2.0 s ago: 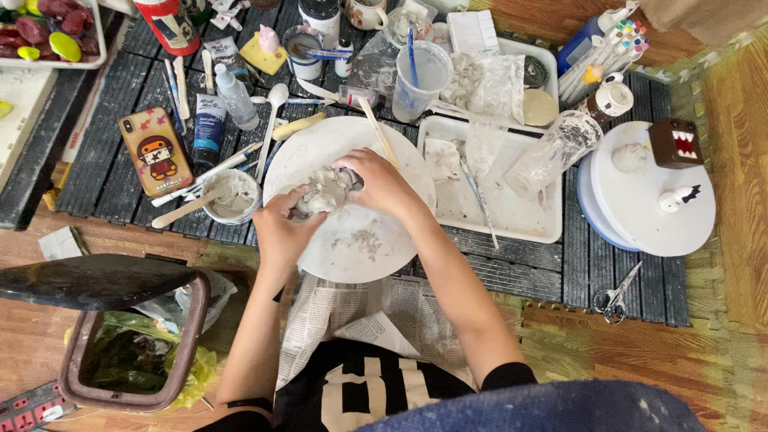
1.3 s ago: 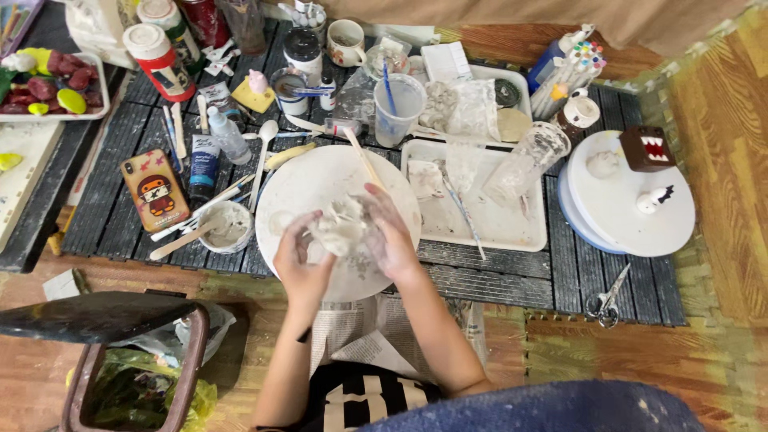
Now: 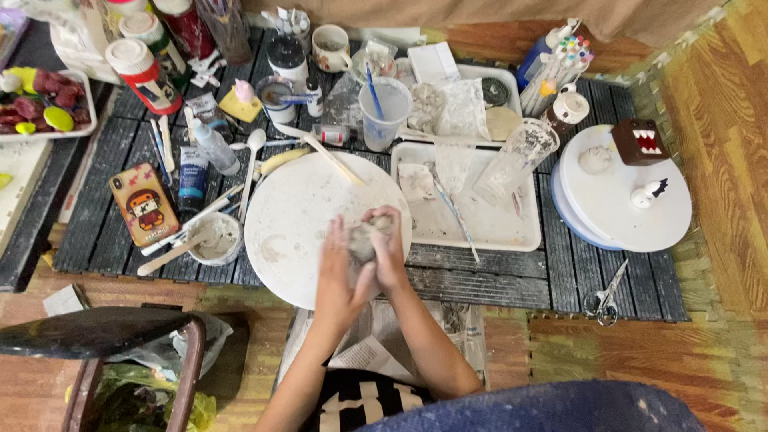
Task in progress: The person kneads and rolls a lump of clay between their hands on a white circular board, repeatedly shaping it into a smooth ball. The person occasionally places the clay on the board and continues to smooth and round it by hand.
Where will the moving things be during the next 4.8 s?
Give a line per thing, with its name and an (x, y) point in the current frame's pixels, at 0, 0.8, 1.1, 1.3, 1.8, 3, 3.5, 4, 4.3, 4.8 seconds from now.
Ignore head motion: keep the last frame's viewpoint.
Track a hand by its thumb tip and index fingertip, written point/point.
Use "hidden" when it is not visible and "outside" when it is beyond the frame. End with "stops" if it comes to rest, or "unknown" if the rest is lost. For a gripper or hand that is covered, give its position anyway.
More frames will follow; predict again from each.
lump of grey clay: (367, 239) (367, 259) (373, 256) (372, 251) (368, 249) (414, 244) (351, 230) (352, 255) (349, 250) (345, 269)
left hand: (369, 263)/(342, 225) (329, 278)/(312, 242) (329, 268)/(309, 237) (329, 268)/(309, 237) (332, 274)/(315, 242) (330, 268)/(314, 242) (329, 272)/(315, 248) (321, 272)/(312, 244) (320, 276)/(312, 246) (317, 278)/(312, 247)
right hand: (370, 231)/(376, 216) (350, 266)/(362, 261) (347, 266)/(362, 243) (338, 265)/(361, 243) (345, 256)/(362, 252) (395, 257)/(407, 216) (329, 246)/(343, 220) (334, 263)/(338, 236) (341, 273)/(340, 228) (325, 270)/(333, 261)

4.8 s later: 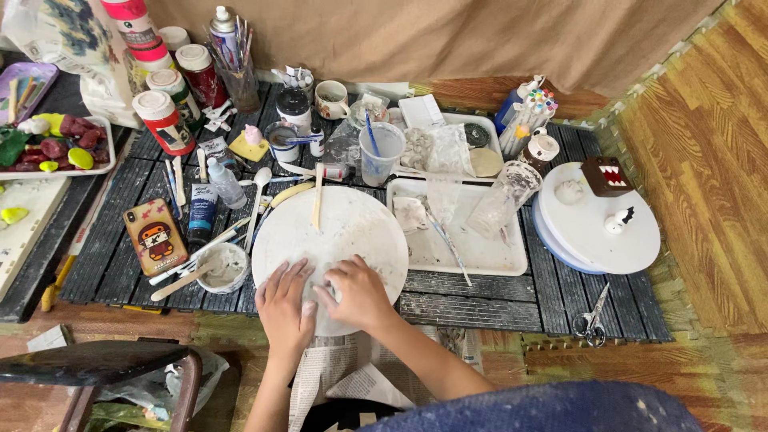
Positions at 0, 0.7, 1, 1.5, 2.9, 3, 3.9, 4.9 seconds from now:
lump of grey clay: (340, 289) (369, 288) (372, 286) (376, 246) (355, 260) (361, 256) (359, 271) (354, 263)
left hand: (315, 294)/(309, 268) (316, 293)/(312, 269) (318, 291)/(314, 266) (324, 294)/(314, 268) (330, 246)/(350, 244) (342, 277)/(342, 230) (370, 263)/(362, 251) (314, 235)/(350, 224)
right hand: (321, 290)/(329, 281) (354, 293)/(347, 268) (344, 292)/(356, 270) (350, 239)/(371, 250) (380, 256)/(377, 224) (384, 252)/(369, 228) (407, 245)/(366, 234) (400, 301)/(393, 239)

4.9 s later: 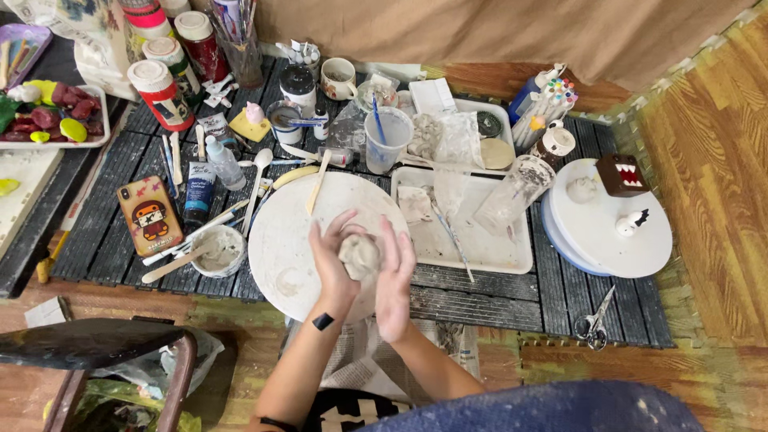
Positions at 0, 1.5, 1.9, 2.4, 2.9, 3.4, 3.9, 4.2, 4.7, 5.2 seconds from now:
lump of grey clay: (359, 254) (363, 268) (382, 258) (361, 265) (385, 268) (382, 270) (363, 258) (365, 275) (369, 264) (370, 293)
left hand: (318, 224)/(356, 214) (377, 274)/(370, 243) (365, 271)/(367, 230) (344, 250)/(352, 249) (377, 279)/(397, 255) (382, 260)/(389, 232) (335, 241)/(358, 233) (334, 249)/(364, 266) (333, 258)/(370, 243) (351, 292)/(341, 237)
right hand: (406, 299)/(400, 233) (418, 242)/(390, 219) (399, 243)/(391, 233) (375, 272)/(388, 228) (404, 240)/(374, 245) (385, 243)/(370, 261) (441, 254)/(410, 209) (396, 275)/(379, 235) (402, 246)/(369, 229) (397, 285)/(358, 250)

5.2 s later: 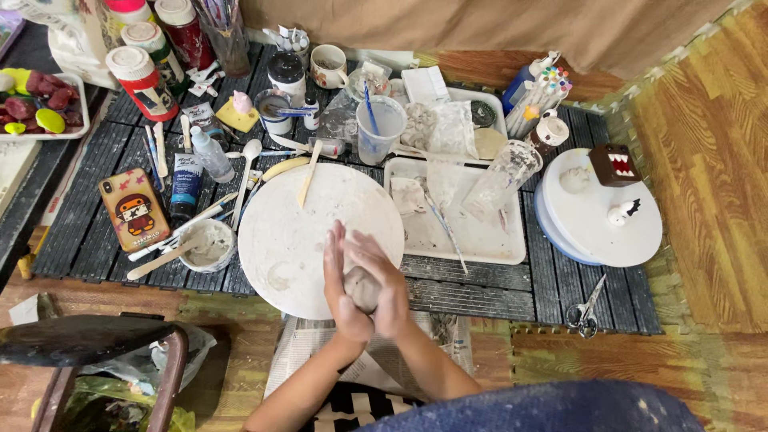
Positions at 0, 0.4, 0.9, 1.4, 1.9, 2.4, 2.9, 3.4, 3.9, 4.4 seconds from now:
lump of grey clay: (362, 288) (378, 278) (399, 292) (409, 283) (411, 283) (380, 280) (369, 255) (390, 264) (379, 250) (386, 254)
left hand: (343, 287)/(333, 231) (354, 254)/(372, 227) (375, 292)/(395, 237) (394, 308)/(391, 237) (396, 285)/(395, 237) (355, 264)/(356, 226) (346, 252)/(345, 209) (389, 278)/(359, 219) (336, 250)/(374, 214) (375, 298)/(378, 233)
right hand: (390, 279)/(350, 244) (438, 246)/(417, 209) (409, 282)/(423, 215) (456, 250)/(449, 188) (462, 278)/(440, 202) (394, 296)/(399, 222) (366, 273)/(392, 197) (410, 279)/(408, 210) (364, 276)/(379, 213) (413, 261)/(396, 208)

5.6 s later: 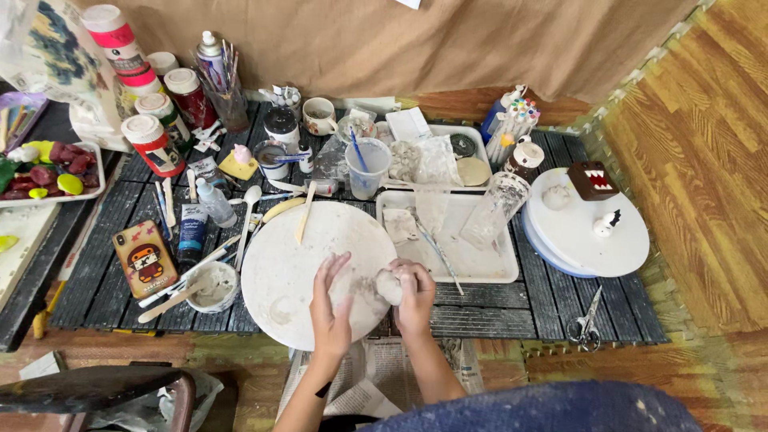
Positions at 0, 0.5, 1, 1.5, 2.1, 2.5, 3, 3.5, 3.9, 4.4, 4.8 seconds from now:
lump of grey clay: (390, 286) (328, 296) (385, 289) (360, 318) (372, 307) (364, 291) (365, 294) (377, 293) (366, 292) (354, 304) (360, 292)
left hand: (352, 288)/(332, 255) (321, 279)/(323, 276) (344, 292)/(352, 261) (357, 294)/(368, 305) (349, 291)/(355, 252) (346, 258)/(364, 229) (339, 260)/(350, 226) (359, 292)/(347, 234) (353, 277)/(360, 234) (331, 269)/(365, 233) (374, 294)/(355, 234)
right hand: (404, 264)/(397, 269) (401, 274)/(383, 251) (406, 261)/(385, 273) (398, 269)/(379, 247) (388, 287)/(366, 267) (368, 296)/(372, 255) (396, 324)/(385, 254) (423, 310)/(415, 238) (407, 337)/(389, 251) (367, 360)/(367, 273) (366, 357)/(373, 277)

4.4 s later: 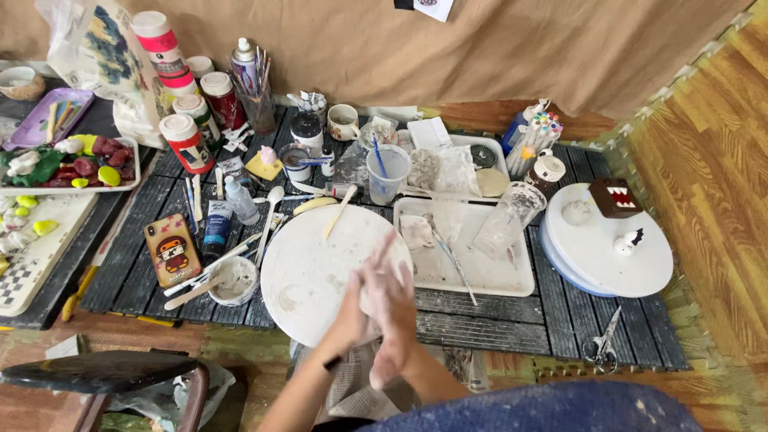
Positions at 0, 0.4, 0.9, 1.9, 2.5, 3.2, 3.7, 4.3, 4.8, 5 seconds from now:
lump of grey clay: (374, 302) (380, 291) (377, 297) (388, 284) (405, 304) (398, 319) (400, 311) (390, 300) (401, 323) (407, 324)
left hand: (354, 267)/(387, 236) (394, 294)/(378, 235) (334, 270)/(369, 227) (355, 293)/(373, 243) (396, 299)/(393, 263) (395, 306)/(408, 265) (389, 299)/(387, 253) (399, 302)/(395, 269) (446, 340)/(443, 296) (455, 335)/(446, 280)
right hand: (384, 357)/(389, 273) (383, 355)/(393, 278) (390, 356)/(385, 275) (414, 295)/(417, 241) (448, 278)/(413, 247) (419, 289)/(406, 254) (424, 293)/(426, 243) (426, 284)/(412, 254) (414, 296)/(379, 275) (441, 284)/(404, 258)

